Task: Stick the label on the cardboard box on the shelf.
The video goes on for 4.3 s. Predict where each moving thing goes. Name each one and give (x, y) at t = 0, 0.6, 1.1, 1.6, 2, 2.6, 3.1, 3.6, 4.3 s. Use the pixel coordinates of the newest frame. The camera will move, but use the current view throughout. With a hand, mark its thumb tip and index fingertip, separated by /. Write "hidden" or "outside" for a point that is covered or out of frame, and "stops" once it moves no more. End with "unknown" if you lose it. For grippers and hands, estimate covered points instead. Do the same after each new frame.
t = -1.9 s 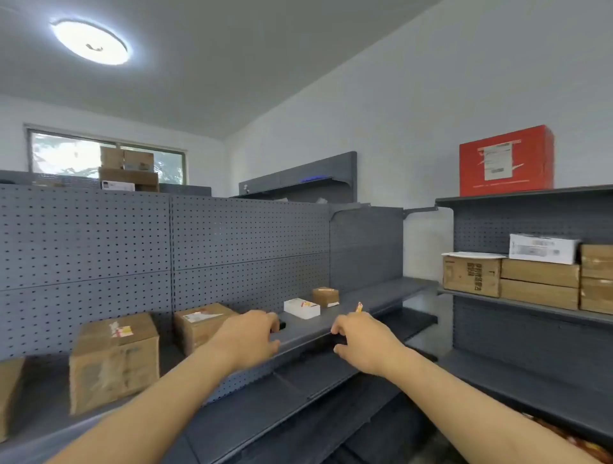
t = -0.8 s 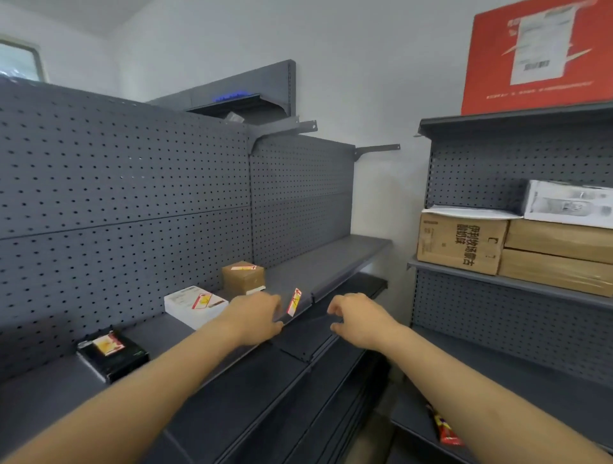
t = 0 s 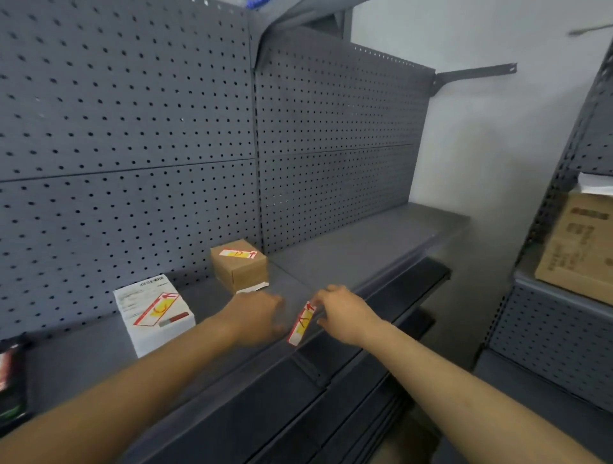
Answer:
red and yellow label marked A: (302, 323) (294, 320) (194, 370) hidden hidden hidden hidden hidden hidden
left hand: (287, 319)/(280, 309) (278, 297)/(273, 292) (152, 368)/(138, 359) unknown
right hand: (320, 315)/(314, 303) (293, 302)/(290, 304) (198, 340)/(191, 351) unknown

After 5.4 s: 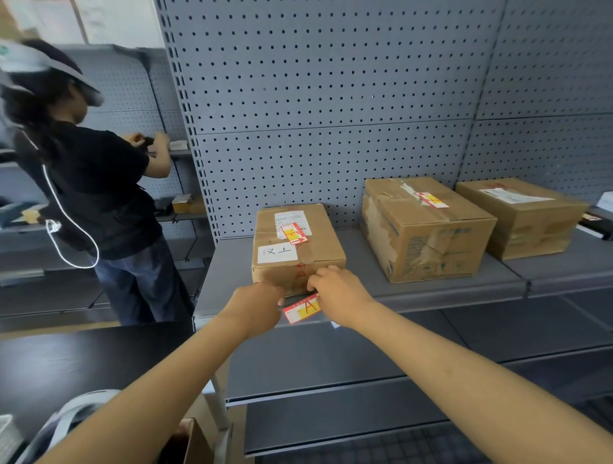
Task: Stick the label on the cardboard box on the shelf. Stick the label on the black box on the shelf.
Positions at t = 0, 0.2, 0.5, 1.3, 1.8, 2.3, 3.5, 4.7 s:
red and yellow label marked B: (585, 214) (585, 214) (585, 214) (585, 214) (585, 214) (585, 214) (586, 210) (595, 288)
left hand: (276, 305)/(280, 301) (286, 284)/(288, 286) (368, 278)/(366, 267) outside outside outside (585, 207)/(570, 203) outside/(593, 289)
right hand: (322, 290)/(308, 283) (334, 290)/(325, 280) (407, 294)/(403, 286) outside outside outside (589, 211)/(600, 211) (594, 273)/(586, 277)

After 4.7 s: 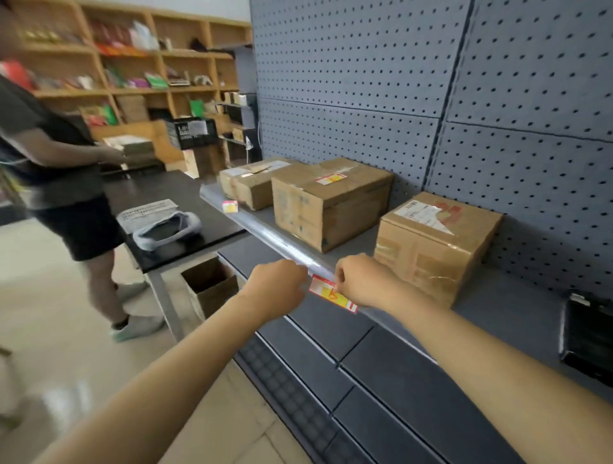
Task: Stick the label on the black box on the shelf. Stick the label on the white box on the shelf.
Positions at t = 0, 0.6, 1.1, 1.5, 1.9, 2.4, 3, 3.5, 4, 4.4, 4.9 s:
red and yellow label marked B: (333, 294) (205, 265) (250, 230) (282, 233) (288, 232) (287, 231) (283, 239) (281, 234) stops
left hand: (303, 281)/(305, 274) (180, 257)/(185, 253) (227, 224)/(232, 220) (259, 224)/(271, 222) (268, 232)/(277, 233) (262, 230)/(275, 233) (262, 223)/(275, 228) (311, 250)/(317, 252) (451, 392)/(472, 386) outside outside
right hand: (343, 283)/(342, 285) (198, 258)/(209, 258) (251, 219)/(251, 221) (282, 224)/(279, 227) (285, 226)/(285, 227) (283, 229)/(284, 227) (286, 234)/(291, 226) (321, 276)/(330, 274) (467, 443)/(494, 442) outside outside

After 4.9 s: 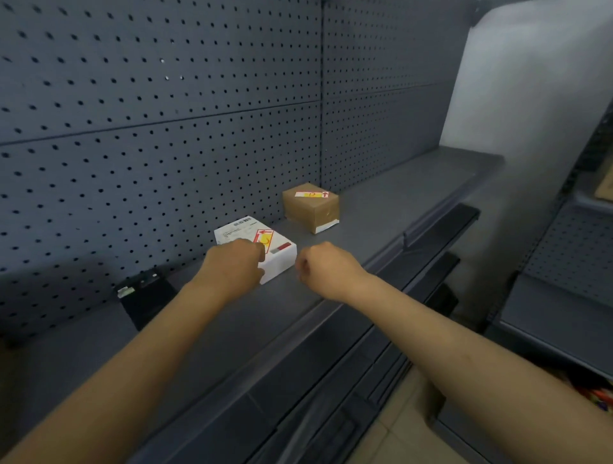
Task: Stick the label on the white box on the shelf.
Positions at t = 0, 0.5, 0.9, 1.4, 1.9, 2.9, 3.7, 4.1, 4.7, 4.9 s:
red and yellow label marked C: (263, 240) (263, 240) (262, 242) (215, 241) (75, 388) outside outside stops
left hand: (262, 264)/(263, 251) (240, 231)/(239, 228) (219, 228)/(216, 234) (184, 249)/(180, 250) (2, 459)/(1, 448) outside outside (68, 431)/(84, 408) (284, 278)/(282, 266) (293, 253)/(289, 242)
right hand: (304, 269)/(299, 267) (270, 234)/(253, 234) (262, 244)/(252, 239) (208, 246)/(201, 240) (79, 371)/(59, 390) outside outside (144, 424)/(143, 402) (340, 274)/(334, 270) (338, 252)/(333, 250)

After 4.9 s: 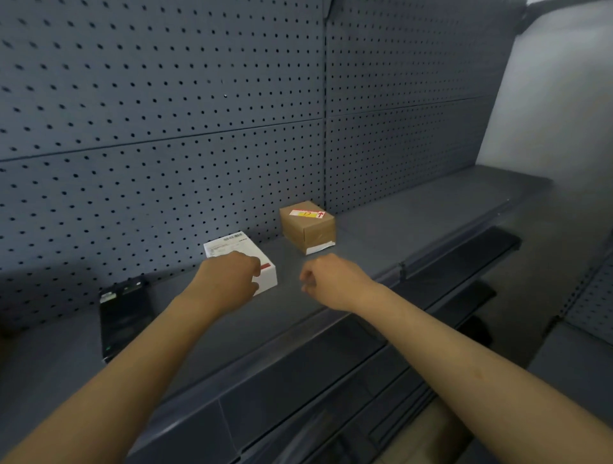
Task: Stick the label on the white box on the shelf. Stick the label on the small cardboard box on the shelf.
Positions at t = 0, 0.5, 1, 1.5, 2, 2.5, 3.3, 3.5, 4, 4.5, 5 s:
red and yellow label marked D: (307, 213) (307, 213) (308, 213) (292, 214) (230, 262) (170, 343) (133, 393) (132, 390) (134, 392) (137, 410) (145, 409)
left hand: (257, 278)/(258, 266) (284, 218)/(284, 216) (277, 207)/(276, 208) (270, 218)/(264, 219) (206, 256)/(207, 258) (121, 348)/(125, 344) (108, 439)/(133, 410) (107, 444)/(129, 418) (106, 445)/(131, 418) (103, 462)/(124, 430) outside
right hand: (305, 282)/(303, 278) (320, 215)/(318, 218) (299, 213)/(316, 208) (298, 207)/(299, 209) (235, 253)/(223, 256) (179, 326)/(164, 334) (140, 387)/(139, 384) (146, 382)/(136, 382) (144, 383)/(136, 381) (144, 401)/(133, 405) (64, 427)/(35, 416)

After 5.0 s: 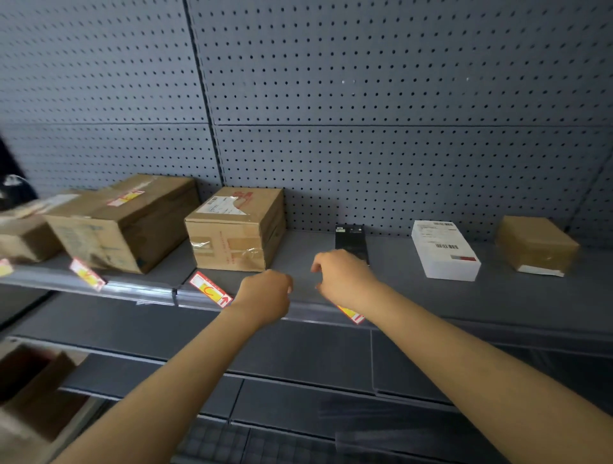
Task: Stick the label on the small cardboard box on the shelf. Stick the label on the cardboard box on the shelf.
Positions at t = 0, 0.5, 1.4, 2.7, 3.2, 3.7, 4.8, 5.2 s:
red and yellow label marked E: (125, 198) (125, 198) (125, 198) (126, 201) (139, 202) (159, 210) (434, 362) (485, 346)
left hand: (283, 293)/(292, 286) (169, 298)/(180, 286) outside (78, 181)/(92, 184) (83, 186)/(98, 187) (127, 206)/(141, 205) (387, 351)/(397, 338) (441, 328)/(441, 322)
right hand: (326, 281)/(314, 267) (217, 290)/(213, 287) outside (120, 199)/(134, 195) (129, 202)/(146, 200) (159, 206)/(156, 218) (458, 375)/(452, 370) (513, 355)/(501, 350)

